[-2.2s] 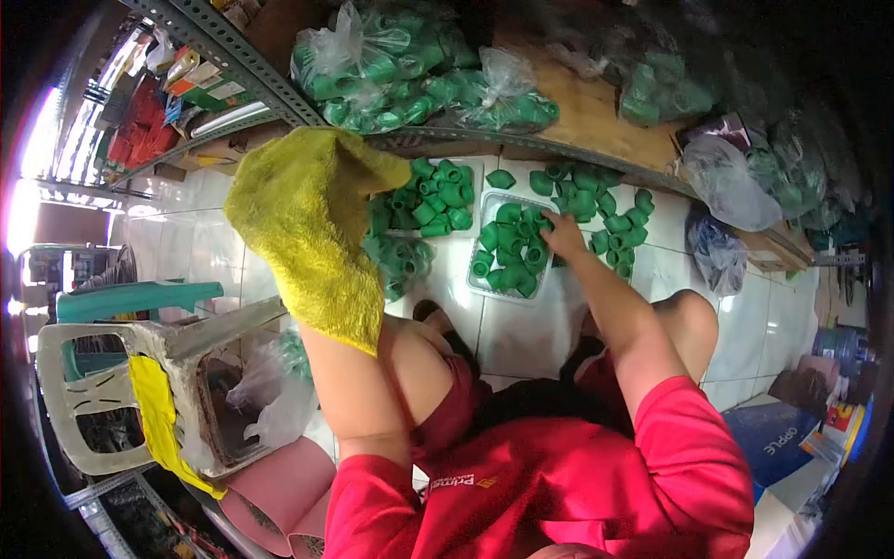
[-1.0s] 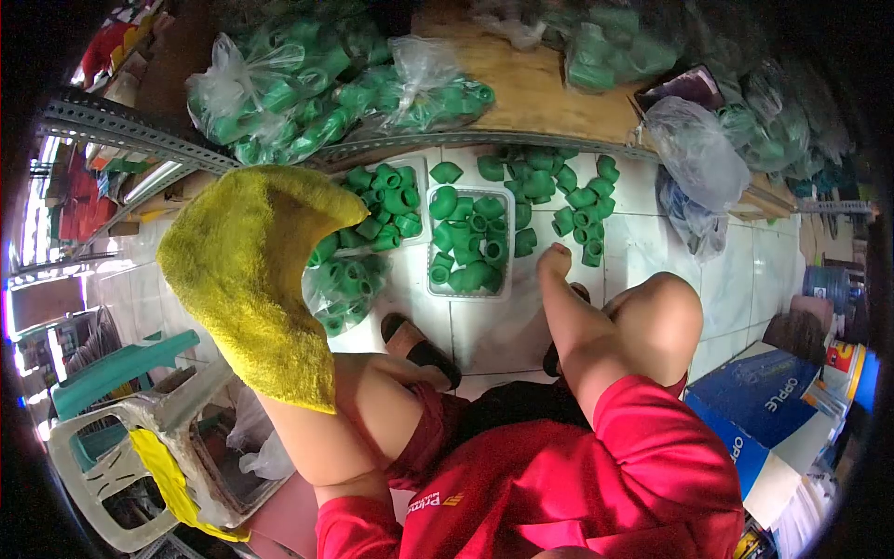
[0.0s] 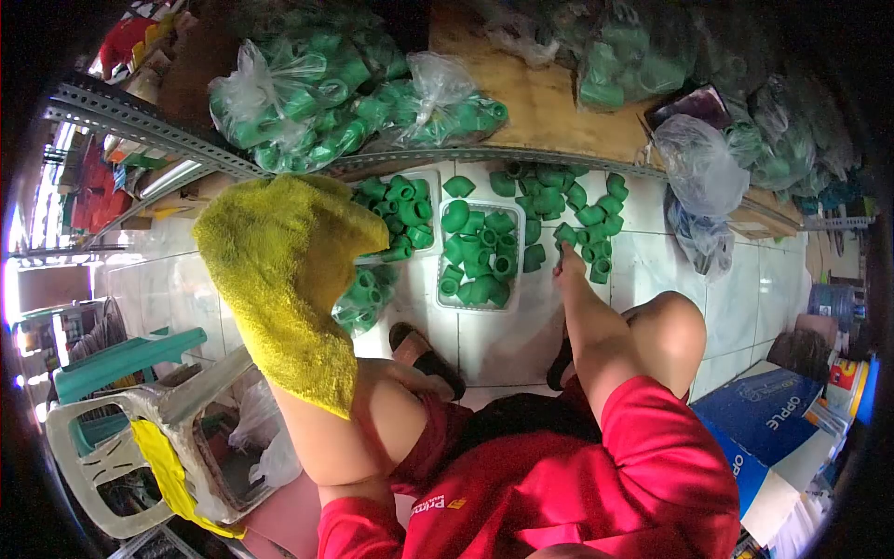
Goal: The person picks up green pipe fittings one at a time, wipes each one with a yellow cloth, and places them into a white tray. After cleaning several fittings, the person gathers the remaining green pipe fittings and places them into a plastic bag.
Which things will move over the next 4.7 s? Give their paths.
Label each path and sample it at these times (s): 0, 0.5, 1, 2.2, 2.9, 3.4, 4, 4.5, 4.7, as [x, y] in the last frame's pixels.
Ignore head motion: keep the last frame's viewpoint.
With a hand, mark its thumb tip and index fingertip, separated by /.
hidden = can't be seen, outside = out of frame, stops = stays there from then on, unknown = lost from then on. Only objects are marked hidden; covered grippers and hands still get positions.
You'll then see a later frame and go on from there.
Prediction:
yellow cloth: hidden hidden [508, 317] [539, 282] [520, 268] [524, 270] [530, 266] [512, 271] [513, 272]
green pipe elbow fitting: [564, 235] [532, 182] [515, 255] [475, 261] hidden hidden hidden [502, 239] [535, 239]
right hand: [564, 240]/[563, 255] [551, 208]/[537, 203] [539, 291]/[537, 235] [626, 245]/[597, 214] [530, 252]/[529, 208] [559, 248]/[548, 214] [545, 229]/[535, 207] [520, 263]/[547, 217] [551, 205]/[525, 207]

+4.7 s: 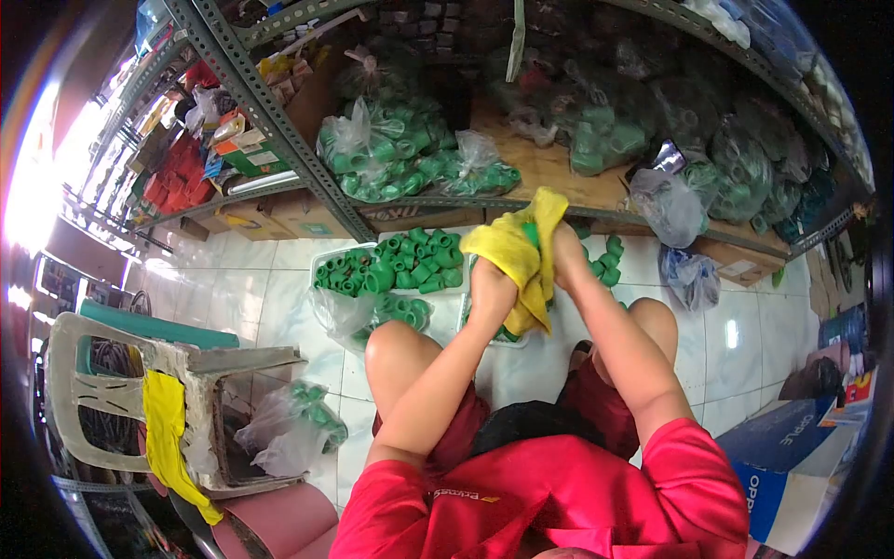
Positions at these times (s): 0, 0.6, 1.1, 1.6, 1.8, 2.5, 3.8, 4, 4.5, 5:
yellow cloth: [517, 257] [531, 253] [523, 243] [520, 269] [514, 270] [547, 239] [579, 247] [566, 254] [538, 256] [555, 258]
green pipe elbow fitting: [529, 232] [544, 247] [533, 250] [521, 253] [525, 237] [516, 241] [550, 243] [538, 235] [506, 239] [516, 253]
left hand: [519, 256]/[515, 244] [533, 267]/[534, 255] [526, 265]/[521, 248] [507, 244]/[507, 232] [489, 240]/[495, 235] [524, 263]/[511, 228] [523, 244]/[555, 258] [513, 250]/[525, 267] [505, 247]/[502, 232] [504, 246]/[517, 237]
right hand: [542, 216]/[526, 221] [546, 224]/[531, 225] [534, 224]/[533, 209] [533, 246]/[520, 245] [537, 226]/[523, 227] [526, 246]/[532, 221] [560, 232]/[538, 229] [565, 241]/[541, 246] [521, 263]/[516, 237] [537, 275]/[528, 237]

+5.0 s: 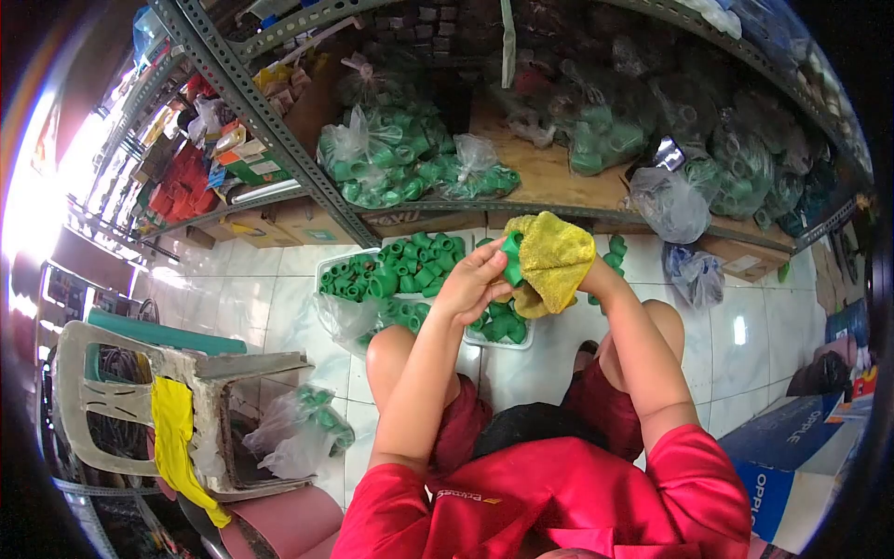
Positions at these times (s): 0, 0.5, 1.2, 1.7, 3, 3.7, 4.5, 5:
yellow cloth: [552, 260] [547, 253] [528, 308] [544, 248] [521, 301] [530, 308] [527, 290] [556, 244]
green pipe elbow fitting: [513, 256] [490, 226] [525, 235] [507, 250] [496, 263] [510, 256] [508, 234] [494, 240]
left hand: [500, 250]/[513, 240] [473, 233]/[480, 210] [510, 255]/[506, 228] [493, 236]/[499, 245] [478, 238]/[498, 231] [495, 254]/[499, 249] [501, 241]/[491, 215] [469, 228]/[494, 232]
right hand: [535, 277]/[525, 240] [520, 264]/[515, 227] [525, 243]/[524, 227] [519, 265]/[520, 234] [511, 285]/[509, 260] [519, 261]/[518, 249] [505, 266]/[507, 248] [537, 252]/[535, 230]

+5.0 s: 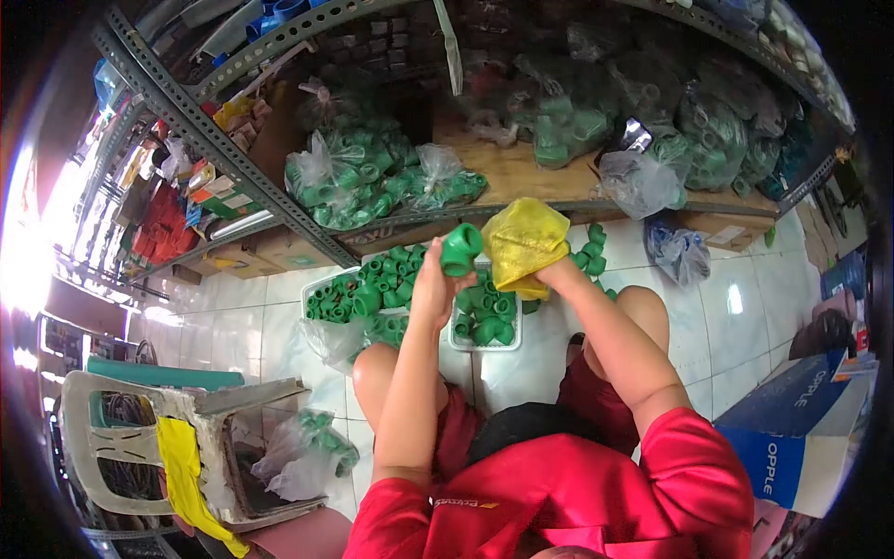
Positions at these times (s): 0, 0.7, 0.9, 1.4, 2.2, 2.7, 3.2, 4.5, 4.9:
yellow cloth: [525, 245] [492, 314] [500, 271] [502, 310] [515, 276] [512, 258] [517, 253] [526, 228] [515, 279]
green pipe elbow fitting: [461, 249] [476, 266] [462, 284] [483, 263] [485, 257] [466, 239] [430, 233] [428, 237] [418, 237]
left hand: [435, 240]/[461, 241] [461, 257]/[465, 238] [442, 255]/[454, 282] [468, 259]/[473, 243] [470, 267]/[462, 253] [448, 250]/[448, 234] [410, 241]/[441, 236] [420, 245]/[424, 227] [391, 240]/[424, 230]
right hand: [506, 255]/[502, 233] [482, 263]/[471, 256] [480, 296]/[478, 268] [488, 275]/[478, 272] [498, 271]/[490, 245] [506, 240]/[492, 231] [533, 226]/[509, 221] [522, 251]/[519, 220] [491, 280]/[477, 254]

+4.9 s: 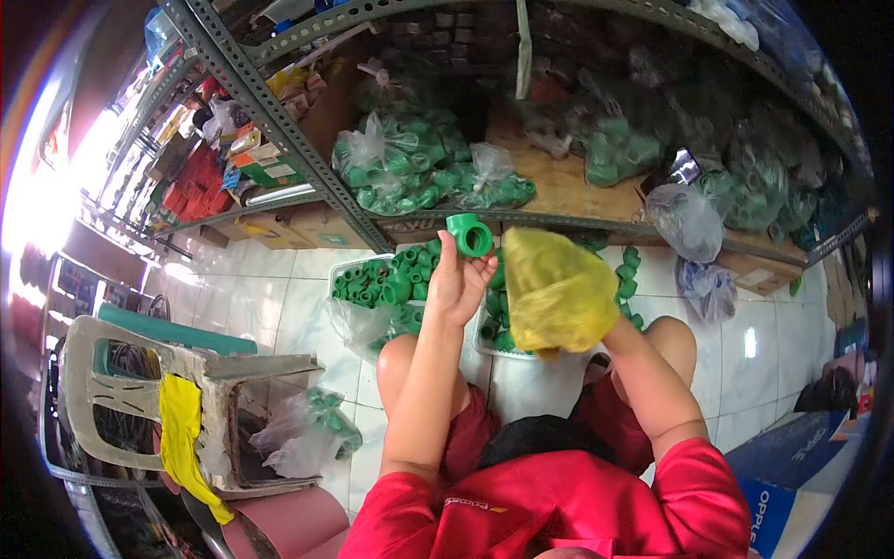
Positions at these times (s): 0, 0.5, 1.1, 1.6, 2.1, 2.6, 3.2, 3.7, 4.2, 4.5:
yellow cloth: [559, 291] [550, 293] [553, 291] [536, 301] [538, 316] [537, 324] [538, 300] [577, 273] [548, 295] [536, 310]
green pipe elbow fitting: [469, 235] [505, 245] [498, 262] [499, 253] [510, 246] [517, 247] [513, 252] [478, 251] [501, 269] [492, 253]
left hand: [441, 233]/[475, 228] [508, 261]/[493, 221] [491, 266]/[493, 233] [492, 247]/[489, 230] [477, 248]/[495, 222] [499, 247]/[502, 220] [506, 270]/[501, 225] [451, 252]/[470, 212] [475, 241]/[501, 255] [483, 248]/[483, 228]
right hand: [535, 289]/[525, 261] [512, 286]/[504, 260] [521, 301]/[521, 275] [510, 301]/[514, 286] [538, 271]/[515, 255] [544, 261]/[523, 255] [530, 291]/[517, 258] [568, 265]/[550, 229] [528, 292]/[519, 267] [515, 312]/[505, 290]

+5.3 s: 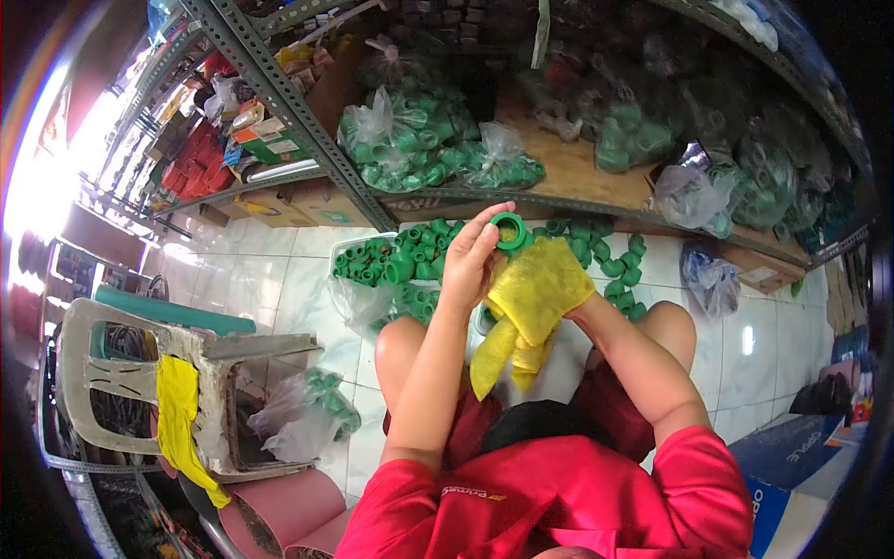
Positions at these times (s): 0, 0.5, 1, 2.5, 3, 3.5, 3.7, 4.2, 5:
yellow cloth: [534, 296] [550, 269] [554, 261] [563, 253] [542, 267] [499, 260] [496, 258] [434, 223] [409, 215]
green pipe elbow fitting: [510, 233] [531, 237] [549, 208] hidden [522, 222] [485, 224] [519, 248] [555, 279] hidden
left hand: [490, 225]/[506, 208] [504, 226]/[509, 215] [501, 242]/[520, 251] [543, 258]/[537, 232] [503, 229]/[525, 225] [473, 223]/[492, 215] [494, 234]/[504, 225] [427, 215]/[422, 203] [344, 210]/[380, 170]
right hand: [529, 271]/[512, 255] [541, 261]/[540, 242] [570, 232]/[550, 221] [539, 252]/[545, 233] [530, 262]/[528, 224] [574, 262]/[572, 248] [537, 253]/[533, 223] [552, 282]/[567, 265] [628, 247]/[624, 248]

